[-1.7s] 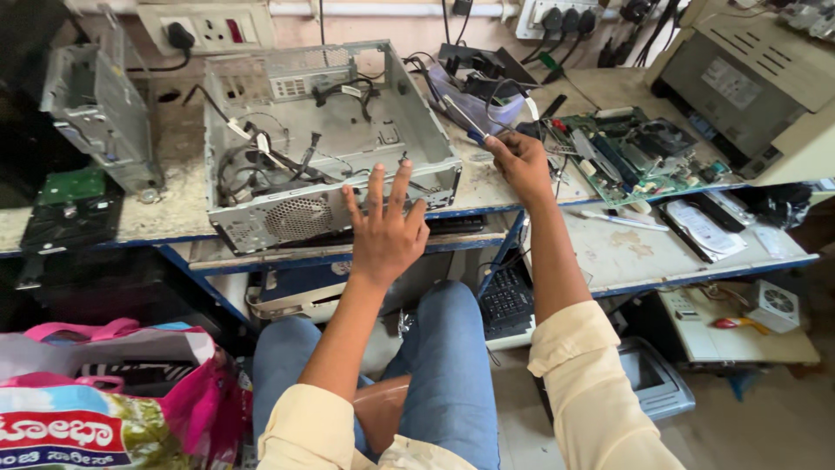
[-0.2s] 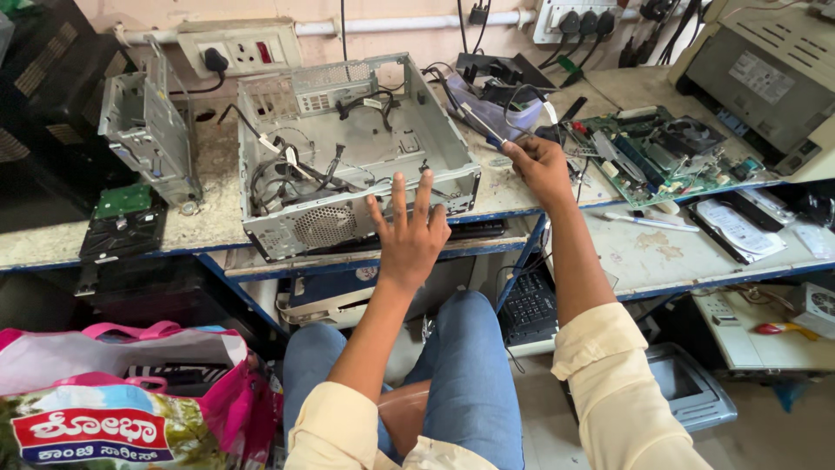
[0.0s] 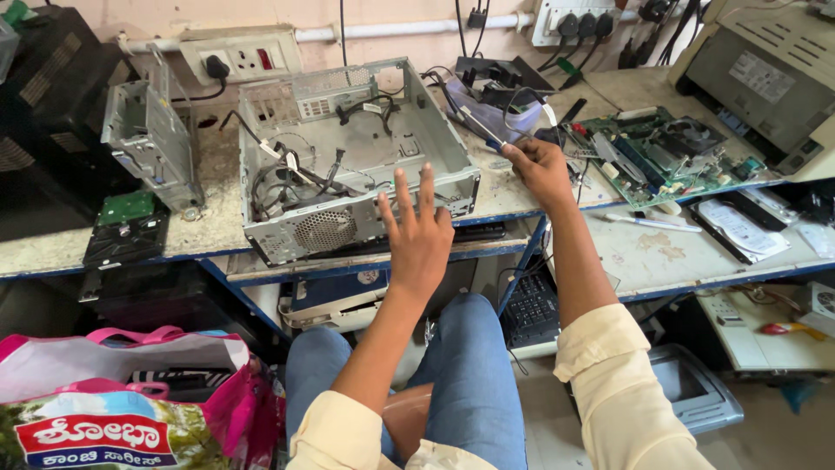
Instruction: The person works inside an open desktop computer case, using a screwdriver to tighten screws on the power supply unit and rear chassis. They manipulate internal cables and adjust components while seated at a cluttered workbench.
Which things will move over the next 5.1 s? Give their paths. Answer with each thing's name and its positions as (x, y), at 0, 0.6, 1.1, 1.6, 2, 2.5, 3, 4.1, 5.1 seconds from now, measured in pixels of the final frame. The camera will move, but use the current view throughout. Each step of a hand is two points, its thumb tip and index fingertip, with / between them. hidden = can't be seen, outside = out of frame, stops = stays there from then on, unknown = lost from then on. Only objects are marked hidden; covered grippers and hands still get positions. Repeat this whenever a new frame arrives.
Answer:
small metal USB/audio port module: hidden (408, 214) (408, 214) (408, 214) (408, 214) (394, 225) (401, 229) (403, 244) (386, 220)
left hand: (442, 219)/(433, 220) (456, 222)/(450, 219) (506, 194)/(502, 185) (412, 215)/(386, 166) (373, 223)/(358, 188) (363, 217)/(359, 191) (364, 215)/(360, 191) (362, 215)/(357, 188) (395, 241)/(390, 225)
right hand: (505, 148)/(509, 161) (507, 148)/(512, 161) (517, 146)/(518, 151) (487, 174)/(503, 162) (492, 157)/(499, 153) (431, 219)/(426, 246) (436, 224)/(434, 248) (441, 243)/(438, 263) (470, 249)/(457, 262)

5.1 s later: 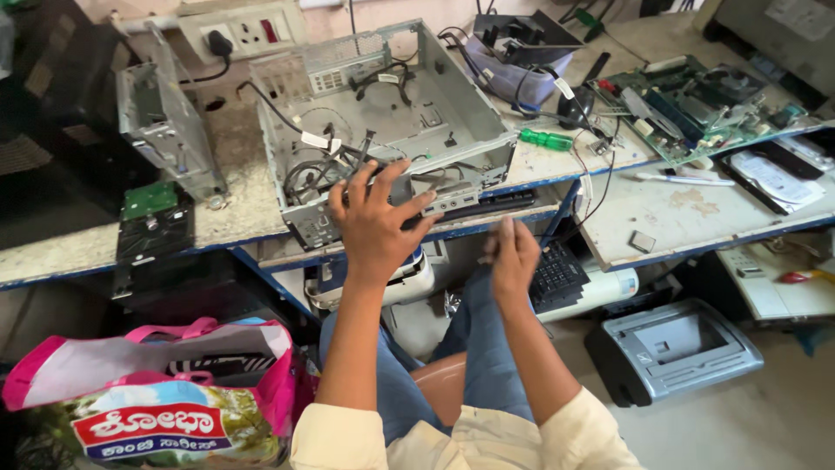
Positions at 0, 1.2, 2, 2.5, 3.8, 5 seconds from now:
thin black cable with plug: (601, 198) (601, 198) (601, 198) (601, 198) (579, 206) (483, 220)
thin twisted wire with white connector: (586, 191) (592, 195) (668, 179) (672, 207) (671, 218) (671, 218)
right hand: (506, 222)/(493, 236) (590, 207)/(610, 201) (671, 192)/(661, 192) (667, 206)/(677, 197) (585, 216)/(594, 207) (477, 213)/(479, 201)

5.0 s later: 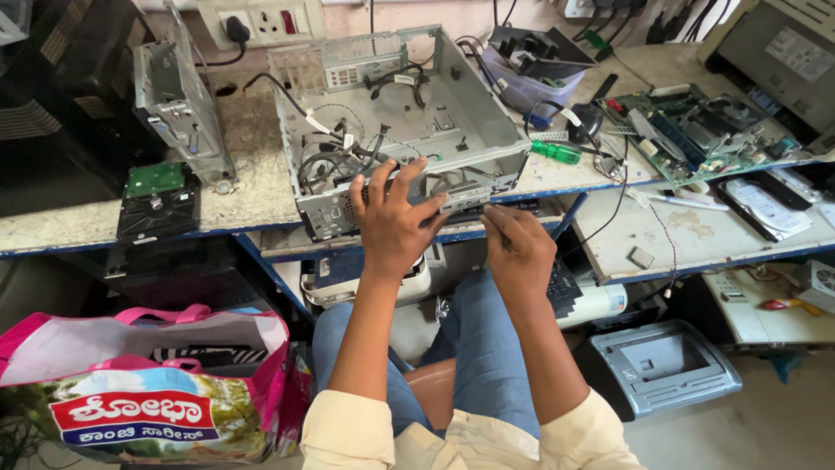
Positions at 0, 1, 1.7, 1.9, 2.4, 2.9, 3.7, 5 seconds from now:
green-handled screwdriver: (548, 150) (548, 150) (548, 150) (548, 150) (548, 150) (548, 150) (548, 150) (552, 167)
thin black cable with plug: (496, 222) (490, 212) (482, 215) (482, 212) (477, 217) (480, 214) (500, 232) (500, 232)
right hand: (485, 215)/(488, 204) (490, 223)/(500, 202) (470, 212)/(472, 203) (471, 206)/(470, 205) (469, 211)/(471, 206) (464, 205)/(467, 199) (583, 176)/(591, 165) (537, 176)/(550, 180)

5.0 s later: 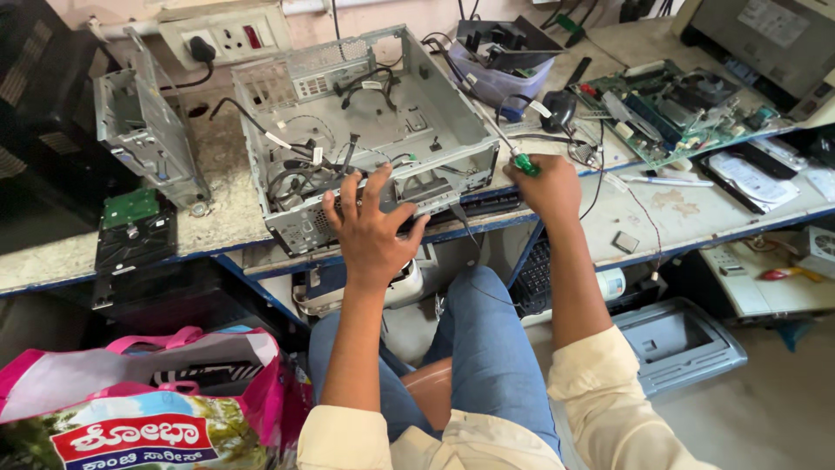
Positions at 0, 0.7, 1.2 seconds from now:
green-handled screwdriver: (521, 159) (530, 159) (434, 196)
small metal USB/audio port module: (432, 197) (432, 196) (417, 207)
right hand: (507, 170)/(521, 171) (514, 163)/(536, 172) (423, 205)/(428, 200)

